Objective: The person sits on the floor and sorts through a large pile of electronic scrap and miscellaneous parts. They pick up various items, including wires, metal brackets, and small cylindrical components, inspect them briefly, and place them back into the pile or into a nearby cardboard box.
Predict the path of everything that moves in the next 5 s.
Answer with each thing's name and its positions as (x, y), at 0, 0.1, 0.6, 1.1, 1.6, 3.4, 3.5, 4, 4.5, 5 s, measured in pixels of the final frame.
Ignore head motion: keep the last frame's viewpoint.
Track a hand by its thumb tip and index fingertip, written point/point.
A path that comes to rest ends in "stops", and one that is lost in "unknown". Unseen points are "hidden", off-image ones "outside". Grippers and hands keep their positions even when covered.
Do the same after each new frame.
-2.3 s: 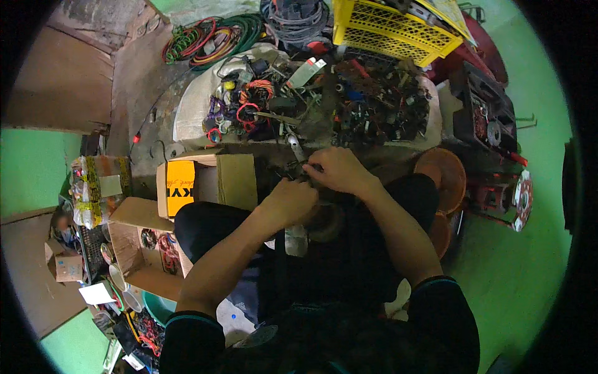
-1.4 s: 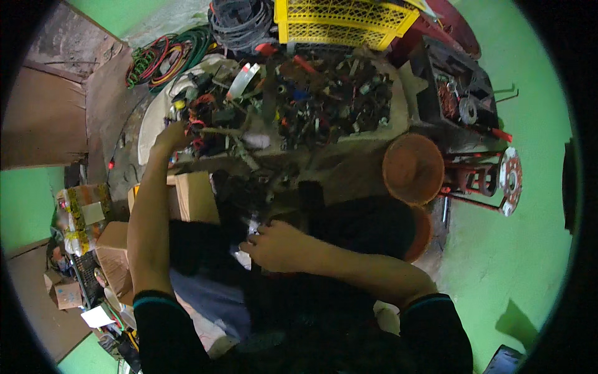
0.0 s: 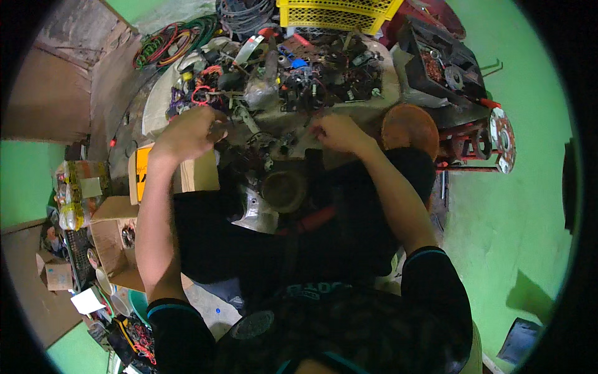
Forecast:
red and black scrap part: hidden hidden hidden hidden hidden (374, 68) (380, 67) (350, 127) (341, 130) (356, 135)
left hand: (218, 133)/(221, 119) (206, 147)/(209, 131) (197, 160)/(200, 136) (199, 161)/(202, 132) (205, 165)/(205, 136) (320, 153)/(312, 148) (307, 150)/(300, 147) (301, 142)/(296, 135) (330, 136)/(326, 124) (350, 147)/(349, 125)
right hand: (322, 135)/(315, 132) (316, 148)/(309, 146) (297, 151)/(297, 148) (260, 170)/(256, 162) (253, 164)/(258, 158) (388, 51)/(380, 50) (392, 53)/(386, 51) (354, 126)/(348, 107) (353, 129)/(346, 117) (371, 146)/(367, 130)

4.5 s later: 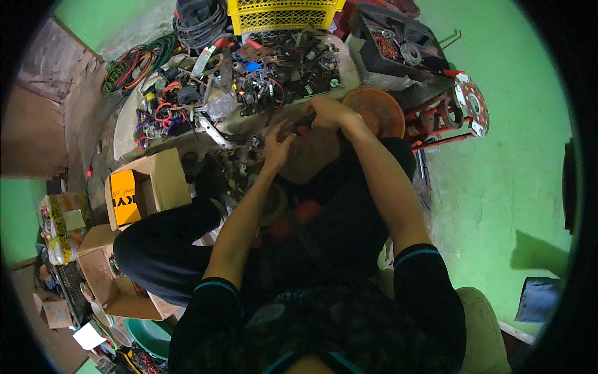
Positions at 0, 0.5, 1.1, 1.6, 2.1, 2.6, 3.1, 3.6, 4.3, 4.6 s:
long silver metal bracket: (214, 133) (214, 133) (214, 133) (214, 133) (207, 147) hidden hidden hidden hidden (219, 148)
red and black scrap part: (304, 125) (318, 127) hidden hidden hidden hidden hidden hidden hidden hidden
dark ring-shaped component: hidden hidden hidden (246, 144) (248, 144) (241, 148) (255, 119) (315, 120) hidden hidden
left hand: (293, 133)/(288, 122) (313, 140)/(309, 118) (221, 139)/(222, 132) (189, 154)/(189, 146) (202, 168)/(196, 163) (209, 160)/(203, 155) (228, 127)/(227, 122) (290, 132)/(285, 123) (205, 162)/(206, 152) (205, 161)/(205, 161)
right hand: (316, 123)/(307, 112) (336, 135)/(329, 120) (260, 135)/(256, 130) (245, 150)/(249, 137) (248, 153)/(246, 141) (246, 157)/(234, 147) (264, 131)/(246, 114) (324, 128)/(313, 111) (299, 131)/(285, 116) (280, 135)/(267, 123)

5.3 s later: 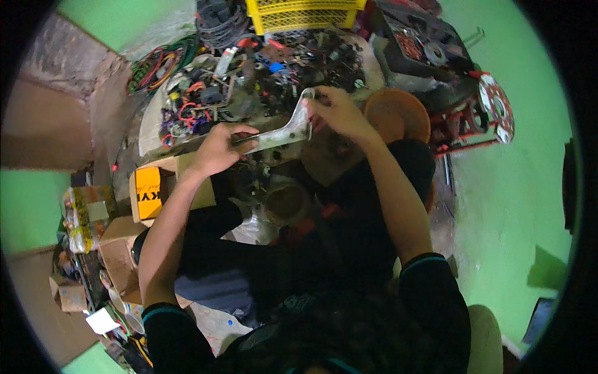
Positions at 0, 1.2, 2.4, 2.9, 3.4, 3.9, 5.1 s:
long silver metal bracket: (283, 135) (327, 161) stops
grey metal linkage assembly: hidden hidden (253, 150) (230, 151) (244, 127) (323, 122) hidden
left hand: (254, 143)/(256, 136) (249, 162)/(241, 154) (258, 156)/(247, 145) (235, 157)/(221, 142) (234, 131)/(229, 120) (314, 127)/(309, 120) (241, 168)/(240, 166)
right hand: (307, 102)/(307, 102) (311, 107)/(310, 93) (296, 112)/(295, 97) (291, 117)/(288, 99) (263, 137)/(255, 109) (331, 116)/(327, 108) (291, 151)/(287, 140)

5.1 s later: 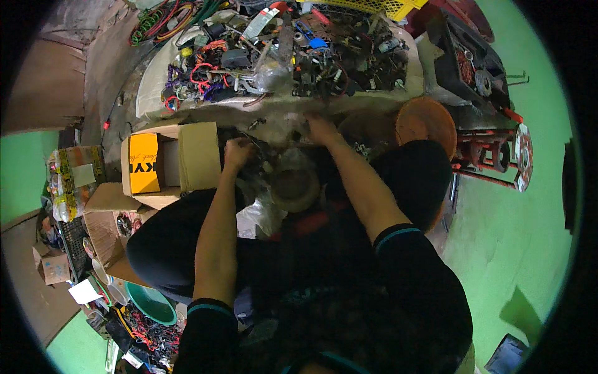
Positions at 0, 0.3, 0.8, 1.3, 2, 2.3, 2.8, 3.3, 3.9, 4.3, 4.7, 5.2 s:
small square silver component: hidden (298, 138) (279, 106) (365, 134) hidden hidden hidden hidden hidden hidden hidden hidden
small grey metal lever: hidden hidden hidden hidden hidden hidden hidden (303, 121) (377, 111) hidden hidden hidden
small black cylindrical component: hidden hidden hidden hidden hidden hidden hidden hidden hidden (336, 140) (355, 111) (373, 125)
left hand: (252, 145)/(251, 142) (254, 145)/(253, 142) (272, 109)/(273, 100) (362, 138)/(358, 129) (292, 143)/(288, 134) (316, 137)/(306, 129) (313, 136)/(310, 130) (283, 134)/(279, 129) (339, 138)/(334, 131) (346, 131)/(344, 132) (344, 115)/(342, 95) (354, 132)/(348, 121)
right hand: (309, 135)/(306, 121) (301, 144)/(300, 126) (288, 126)/(283, 85) (382, 137)/(371, 120) (368, 124)/(360, 106) (366, 122)/(360, 105) (361, 123)/(356, 101) (342, 132)/(336, 112) (372, 121)/(372, 103) (394, 117)/(401, 103) (366, 124)/(361, 102) (384, 129)/(383, 111)

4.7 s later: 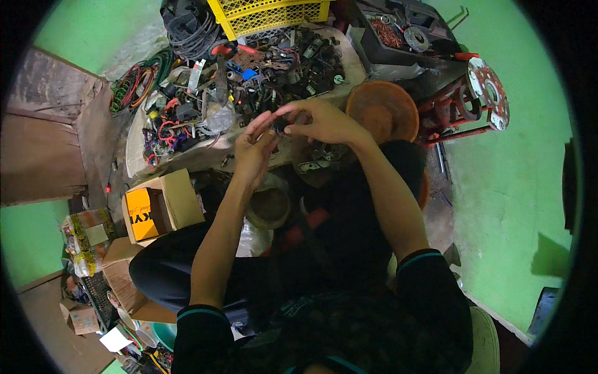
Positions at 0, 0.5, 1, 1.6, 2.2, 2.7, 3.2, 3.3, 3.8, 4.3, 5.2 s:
small black cylindrical component: (279, 123) (310, 128) hidden hidden hidden hidden hidden hidden hidden hidden hidden
dark brown round basin: (320, 155) (320, 155) (320, 155) (320, 155) (320, 155) (315, 158) (296, 149) (293, 150) (298, 151) stops
left hand: (272, 131)/(269, 113) (295, 141)/(290, 133) (277, 158)/(274, 152) (269, 166)/(268, 159) (300, 158)/(292, 151) (294, 154)/(289, 152) (267, 149)/(265, 148) (256, 153)/(253, 150) (246, 189)/(234, 180) (214, 153)/(221, 149) (247, 193)/(235, 185)
right hand: (289, 130)/(280, 113) (320, 128)/(315, 113) (317, 126)/(312, 110) (305, 124)/(294, 107) (303, 122)/(294, 106) (276, 137)/(266, 117) (294, 142)/(280, 114) (291, 139)/(277, 113) (255, 144)/(240, 122) (248, 150)/(241, 130) (276, 125)/(275, 111)

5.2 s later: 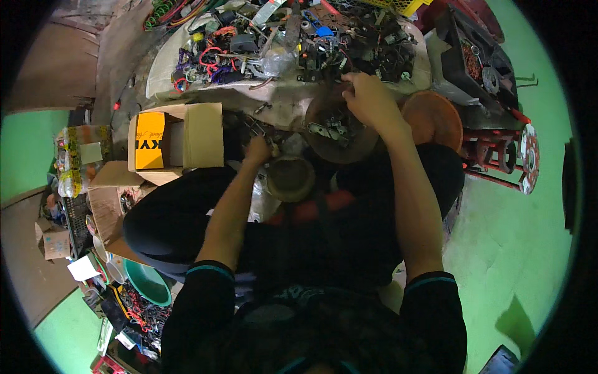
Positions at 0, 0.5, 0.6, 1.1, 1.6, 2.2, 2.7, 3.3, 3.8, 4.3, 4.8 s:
cream cylindrical part with stem: hidden hidden hidden hidden (350, 98) (338, 106) (338, 106) (338, 106) hidden hidden hidden
rusty round metal plate: hidden hidden hidden (276, 129) (330, 109) hidden hidden hidden hidden hidden hidden
metal U-bolt: hidden hidden hidden hidden hidden hidden hidden hidden (327, 115) (359, 117) hidden
metal clamp with rods: (253, 125) (253, 125) (253, 125) (253, 125) (253, 125) (253, 125) (253, 125) (266, 135) (297, 125) (330, 102) (345, 117)
left hand: (271, 148)/(261, 136) (272, 153)/(261, 140) (275, 154)/(266, 145) (275, 114)/(272, 115) (325, 114)/(321, 95) (269, 116)/(265, 108) (284, 143)/(267, 127) (278, 145)/(269, 143) (276, 127)/(276, 122) (319, 106)/(320, 74) (331, 126)/(336, 104)
right hand: (347, 94)/(349, 79) (345, 96)/(344, 78) (343, 95)/(342, 76) (334, 101)/(333, 81) (364, 106)/(364, 93) (365, 107)/(362, 89) (358, 108)/(353, 86) (350, 105)/(346, 84) (332, 114)/(332, 89) (369, 106)/(372, 96) (378, 106)/(378, 92)

